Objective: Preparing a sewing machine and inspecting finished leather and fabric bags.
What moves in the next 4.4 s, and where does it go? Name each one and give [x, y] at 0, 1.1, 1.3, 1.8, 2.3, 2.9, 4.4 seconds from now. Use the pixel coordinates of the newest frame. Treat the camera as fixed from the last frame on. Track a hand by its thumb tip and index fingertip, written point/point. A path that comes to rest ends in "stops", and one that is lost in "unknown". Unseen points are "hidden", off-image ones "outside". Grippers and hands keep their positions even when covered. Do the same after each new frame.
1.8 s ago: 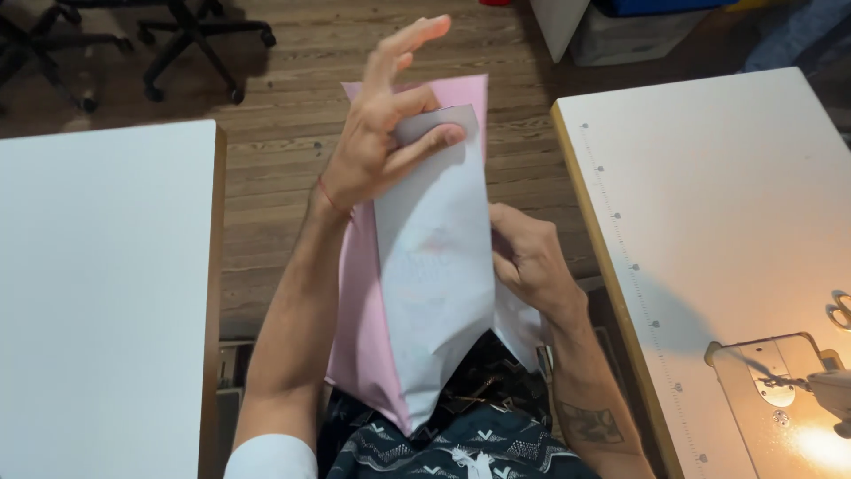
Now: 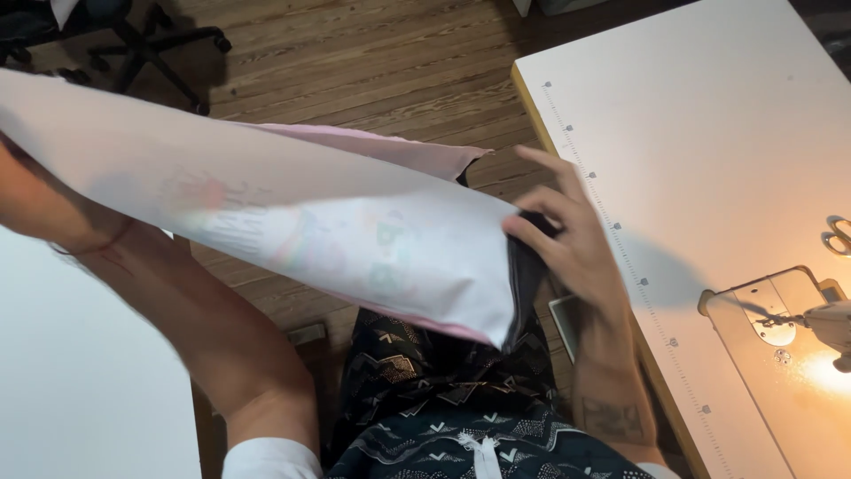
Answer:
pink and white fabric bag: [286, 213] [293, 221] [291, 222] [292, 224] [289, 223] [348, 212] [367, 196]
right hand: [503, 224]/[512, 220] [466, 213]/[483, 216] [468, 208]/[487, 208] [476, 204]/[482, 177] [477, 201]/[482, 178] [509, 190]/[517, 179] [515, 161]/[516, 156]

